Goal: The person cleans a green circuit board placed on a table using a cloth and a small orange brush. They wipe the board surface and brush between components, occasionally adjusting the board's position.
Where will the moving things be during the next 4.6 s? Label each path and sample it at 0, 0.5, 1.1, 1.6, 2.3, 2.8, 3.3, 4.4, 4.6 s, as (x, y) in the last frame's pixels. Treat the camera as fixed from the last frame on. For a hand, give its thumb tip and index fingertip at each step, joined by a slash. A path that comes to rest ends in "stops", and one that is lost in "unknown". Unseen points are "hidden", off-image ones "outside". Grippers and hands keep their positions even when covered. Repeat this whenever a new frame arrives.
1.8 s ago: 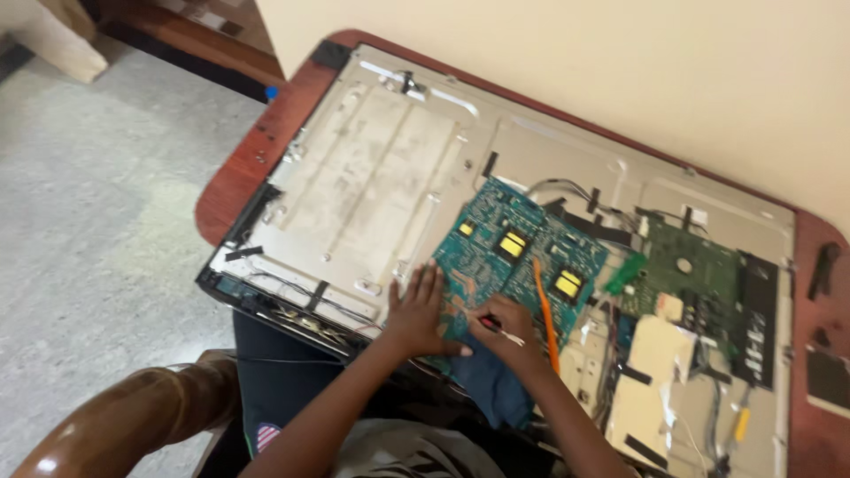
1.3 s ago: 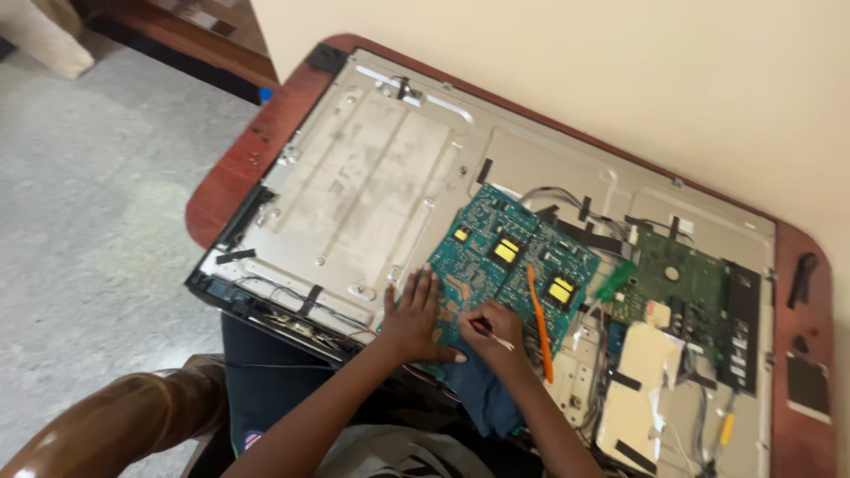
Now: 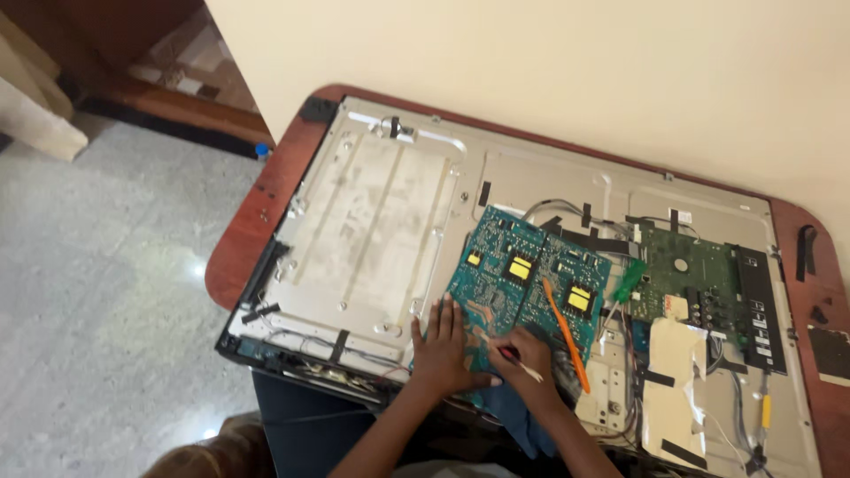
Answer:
small red-handled scraper tool: (513, 357) (511, 351) (508, 355) (512, 357) (483, 341) (488, 340) (478, 337) stops
left hand: (494, 385)/(450, 305) (496, 387)/(452, 305) (498, 389)/(457, 309) (474, 364)/(448, 307) (451, 345)/(434, 308) (452, 341)/(435, 308) (443, 332)/(438, 311) stops
right hand: (487, 344)/(491, 340) (490, 352)/(493, 347) (487, 349)/(490, 343) (488, 346)/(491, 340) (462, 336)/(461, 328) (463, 335)/(465, 330) (456, 333)/(456, 331) (460, 326)/(466, 317) (460, 334)/(465, 326)

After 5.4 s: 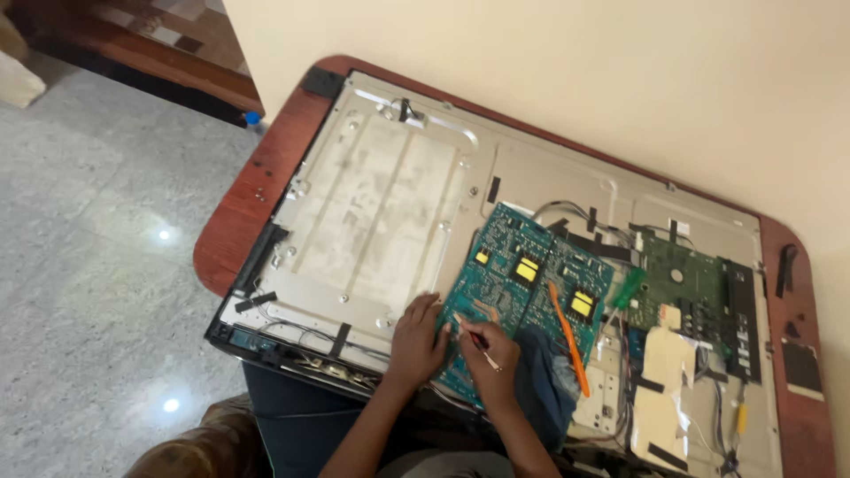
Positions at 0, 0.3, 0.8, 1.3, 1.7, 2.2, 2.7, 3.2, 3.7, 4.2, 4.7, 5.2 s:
small red-handled scraper tool: (478, 344) (477, 352) (475, 347) (472, 352) (471, 341) (506, 376) (501, 412) (491, 346) (474, 339) (474, 342) (472, 335) (462, 327)
left hand: (446, 329)/(440, 308) (444, 330)/(439, 306) (443, 328)/(438, 310) (444, 327)/(437, 308) (443, 327)/(436, 301) (439, 323)/(438, 305) (454, 391)/(455, 375) (473, 374)/(445, 323) (477, 374)/(450, 312) (468, 365)/(438, 303) (473, 370)/(432, 298) (477, 373)/(430, 300)
right hand: (465, 337)/(466, 329) (461, 338)/(464, 331) (458, 337)/(460, 330) (458, 334)/(462, 329) (460, 334)/(464, 333) (483, 363)/(484, 355) (519, 398)/(495, 381) (497, 366)/(482, 342) (502, 365)/(470, 345) (497, 366)/(471, 338) (491, 362)/(465, 336) (472, 358)/(455, 327)

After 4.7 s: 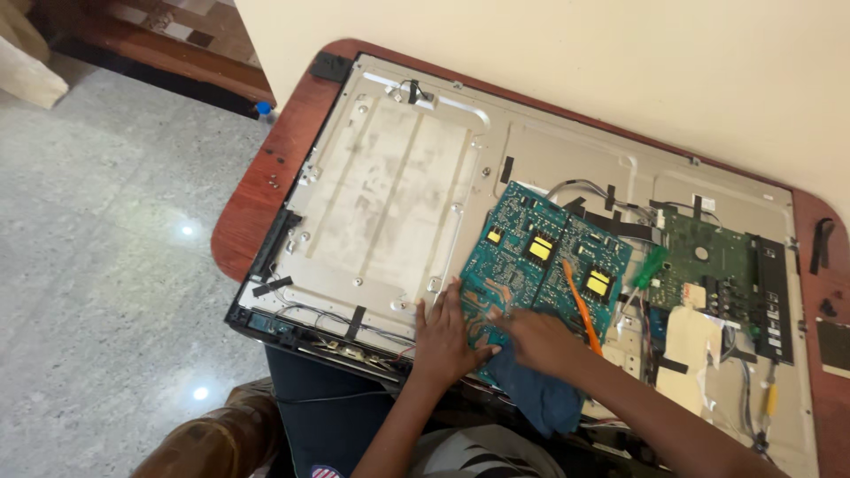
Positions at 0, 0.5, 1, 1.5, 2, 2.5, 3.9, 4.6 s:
small red-handled scraper tool: (495, 317) (485, 310) (474, 300) (485, 307) (482, 310) (473, 296) (478, 295) (519, 329)
left hand: (498, 352)/(454, 282) (502, 355)/(452, 284) (499, 359)/(446, 283) (497, 356)/(444, 281) (497, 349)/(445, 277) (496, 343)/(437, 300) (485, 353)/(430, 317) (483, 355)/(432, 319)
right hand: (515, 343)/(489, 318) (496, 341)/(478, 310) (491, 327)/(473, 307) (499, 330)/(477, 312) (505, 331)/(483, 306) (494, 320)/(472, 295) (499, 319)/(473, 293) (508, 335)/(501, 306)

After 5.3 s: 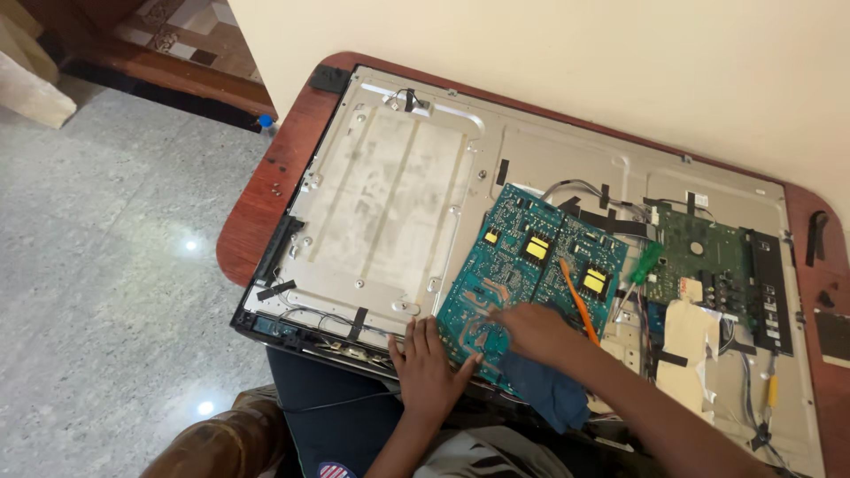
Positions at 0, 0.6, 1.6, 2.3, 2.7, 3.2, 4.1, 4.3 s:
small red-handled scraper tool: (489, 313) (498, 321) (474, 329) (486, 329) (490, 338) (481, 343) (481, 315) (481, 332)
left hand: (477, 356)/(427, 320) (475, 361)/(426, 323) (473, 370)/(433, 316) (475, 374)/(450, 337) (470, 374)/(446, 341) (467, 372)/(443, 338) (462, 374)/(437, 339) (457, 372)/(438, 337)
right hand: (517, 340)/(491, 318) (526, 346)/(497, 326) (476, 357)/(471, 324) (487, 357)/(486, 331) (479, 366)/(484, 334) (481, 353)/(479, 330) (474, 350)/(475, 327) (467, 364)/(475, 331)

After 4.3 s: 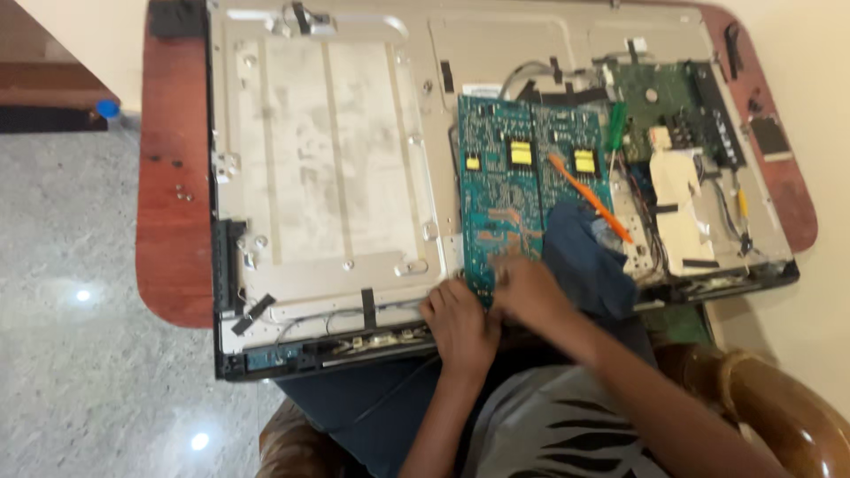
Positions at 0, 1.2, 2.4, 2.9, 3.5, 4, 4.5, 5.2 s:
small red-handled scraper tool: (499, 260) (479, 320) (473, 297) (486, 298) (476, 295) (482, 287) (490, 289) (484, 295)
orange toothbrush: (591, 198) (591, 198) (558, 193) (546, 188) stops
left hand: (496, 308)/(465, 285) (487, 300)/(483, 292) (484, 287)/(474, 277) (489, 277)/(486, 277) (479, 273)/(478, 273) (481, 272)/(482, 269) (491, 267)/(492, 266) (483, 269)/(484, 269)
right hand: (500, 296)/(491, 262) (562, 234)/(569, 220) (549, 227)/(546, 191) (538, 218)/(539, 182) stops

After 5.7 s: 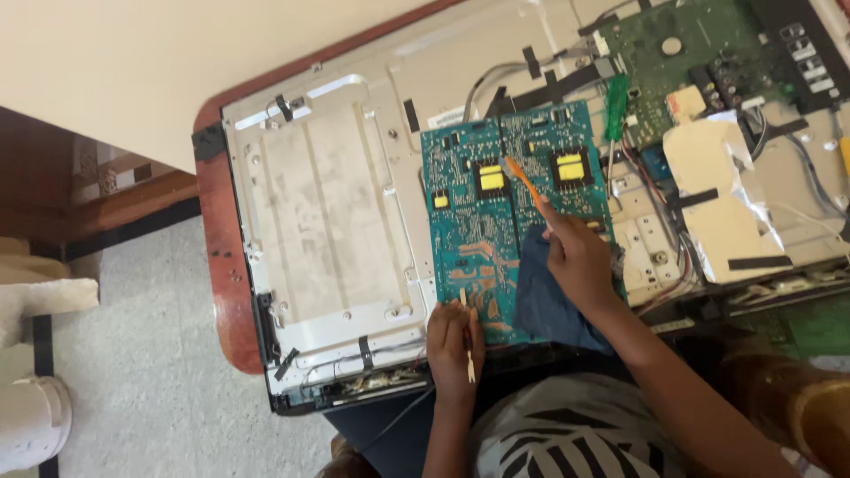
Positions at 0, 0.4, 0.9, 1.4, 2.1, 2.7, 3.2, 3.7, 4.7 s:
small red-handled scraper tool: (467, 337) (467, 344) (464, 344) (444, 358) (429, 346) (454, 346) (453, 358) (443, 345) (445, 336)
orange toothbrush: (541, 204) (540, 204) (540, 210) (502, 263) (501, 292) (509, 318) (534, 234) stops
left hand: (472, 318)/(468, 318) (474, 319)/(470, 318) (471, 321)/(467, 320) (448, 336)/(443, 324) (440, 326)/(437, 320) (459, 324)/(451, 318) (468, 323)/(457, 335) (459, 311)/(450, 320) (465, 307)/(458, 298)
right hand: (555, 235)/(543, 199) (552, 233)/(541, 198) (551, 234)/(538, 199) (530, 286)/(506, 260) (540, 344)/(504, 315) (548, 328)/(499, 297) (553, 266)/(536, 228) (554, 264)/(541, 227) (555, 260)/(543, 222)

